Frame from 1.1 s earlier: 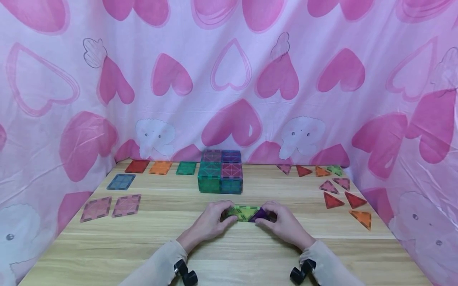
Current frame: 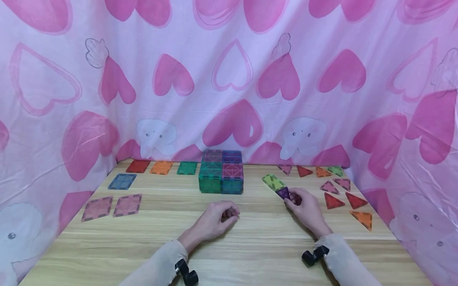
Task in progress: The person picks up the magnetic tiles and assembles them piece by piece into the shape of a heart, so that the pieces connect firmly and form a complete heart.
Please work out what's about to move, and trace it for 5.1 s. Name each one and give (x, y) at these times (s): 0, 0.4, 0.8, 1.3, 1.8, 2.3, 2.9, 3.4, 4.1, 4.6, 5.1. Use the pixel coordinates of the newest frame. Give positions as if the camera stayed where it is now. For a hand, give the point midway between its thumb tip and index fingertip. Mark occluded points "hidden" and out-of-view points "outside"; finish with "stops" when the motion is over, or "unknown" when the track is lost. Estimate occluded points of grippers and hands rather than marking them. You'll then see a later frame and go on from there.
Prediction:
lime green magnetic tile piece: (273, 183) (263, 173) (258, 169) stops
purple triangle tile: (284, 193) (272, 184) (267, 180) stops
red triangle tile: (333, 202) (333, 202) (333, 202) (333, 202) (329, 197) (298, 206) (257, 217) (258, 217) (247, 219) (245, 220) (235, 213)
red triangle tile: (355, 201) (355, 201) (355, 201) (355, 201) (355, 201) (355, 201) (355, 201) (355, 201) (355, 199) (323, 202) (290, 204)
left hand: (239, 219) (239, 219) (239, 219) (239, 219) (239, 219) (239, 220) (241, 221) (249, 224) (242, 229) (242, 228) (238, 216)
right hand: (288, 197) (275, 188) (269, 184) (279, 187) (324, 201) (296, 204) (266, 218) (337, 197) (338, 206) (316, 204) (288, 207)

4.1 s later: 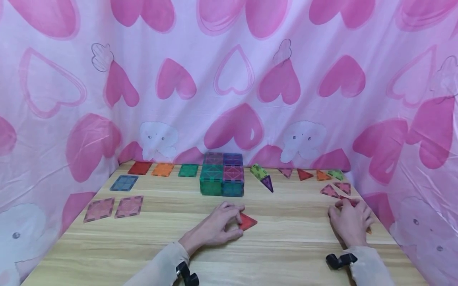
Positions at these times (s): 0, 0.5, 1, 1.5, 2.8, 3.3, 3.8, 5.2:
red triangle tile: (247, 222) (245, 223) (236, 216) stops
red triangle tile: (354, 203) (323, 205) (290, 207) (287, 213) (251, 220) stops
orange triangle tile: (369, 230) (369, 230) (369, 230) (369, 230) (369, 230) (369, 230) hidden (291, 220)
left hand: (242, 231) (243, 230) (238, 219) (241, 221) stops
right hand: (338, 209) (316, 207) (288, 209) (281, 215) (257, 218) (323, 197) (346, 212) (284, 219)

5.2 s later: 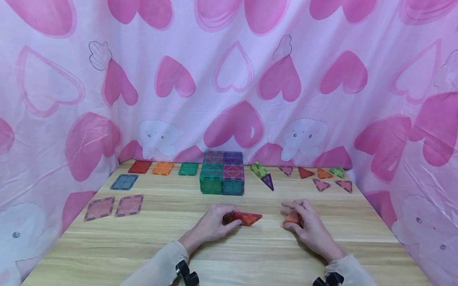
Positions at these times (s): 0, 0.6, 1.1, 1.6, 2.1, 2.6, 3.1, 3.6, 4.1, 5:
red triangle tile: (237, 217) (237, 217) (237, 217) (237, 217) (264, 211) (295, 187) (285, 180) (275, 169) stops
red triangle tile: (250, 218) (249, 218) (250, 218) (249, 219) (275, 208) (306, 191) (293, 186) (282, 173) stops
orange triangle tile: (291, 219) (266, 229) (264, 227) (261, 221) (287, 210) (316, 200) (300, 194) (287, 181) stops
right hand: (285, 217) (259, 235) (258, 229) (262, 226) (291, 211) (321, 204) (305, 197) (291, 185) (289, 183) (321, 189)

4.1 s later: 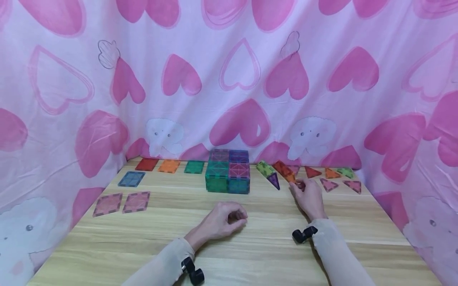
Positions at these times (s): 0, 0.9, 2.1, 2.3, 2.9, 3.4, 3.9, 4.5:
pink triangle tile: (328, 184) (326, 184) (261, 224) (263, 224) (261, 224) (252, 227) (252, 227) (247, 227)
pink triangle tile: (354, 185) (354, 185) (354, 185) (354, 185) (354, 185) (353, 185) (344, 191) (340, 193)
left hand: (248, 223) (247, 223) (248, 226) (250, 228) (252, 233) (246, 233) (243, 235) (249, 228)
right hand: (295, 183) (329, 189) (267, 229) (278, 220) (347, 193) (341, 188) (343, 192) (339, 192)

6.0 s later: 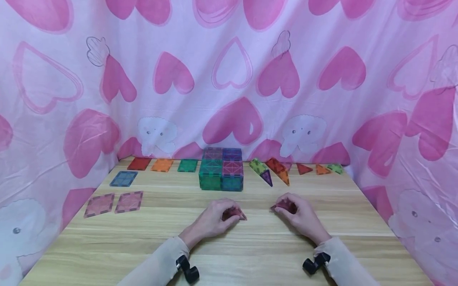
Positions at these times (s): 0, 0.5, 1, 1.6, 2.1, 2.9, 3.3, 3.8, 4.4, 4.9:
pink triangle tile: (282, 206) (262, 208) (250, 212) stops
pink triangle tile: (288, 166) (288, 166) (288, 166) (288, 166) (288, 166) (288, 166) (289, 167) (291, 167) (295, 172) (297, 176)
right hand: (277, 208) (261, 211) (253, 213) (268, 200) (301, 181) (297, 176) (296, 175) (295, 174) (299, 180) (300, 181)

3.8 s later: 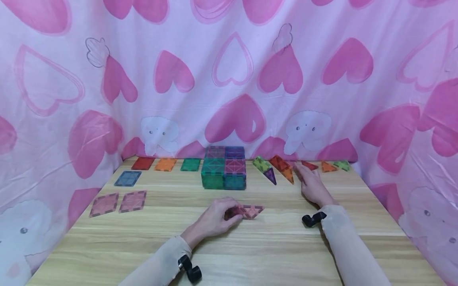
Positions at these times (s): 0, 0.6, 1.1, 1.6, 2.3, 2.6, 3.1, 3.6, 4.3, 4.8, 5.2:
pink triangle tile: (240, 211) (240, 211) (240, 211) (240, 212) (240, 212) (240, 211) (240, 211) (253, 213) (315, 194) (308, 177) (298, 167)
pink triangle tile: (253, 211) (253, 211) (253, 211) (253, 211) (252, 211) (252, 211) (252, 214) (265, 209) (328, 192) (318, 183) (305, 172)
pink triangle tile: (294, 165) (299, 170) (301, 174) (310, 182) (297, 199) (276, 212) (265, 216) (276, 209) (340, 195) (328, 190) (312, 180)
right hand: (300, 172) (304, 178) (305, 180) (309, 185) (297, 203) (276, 217) (265, 222) (280, 213) (343, 199) (331, 196) (315, 185)

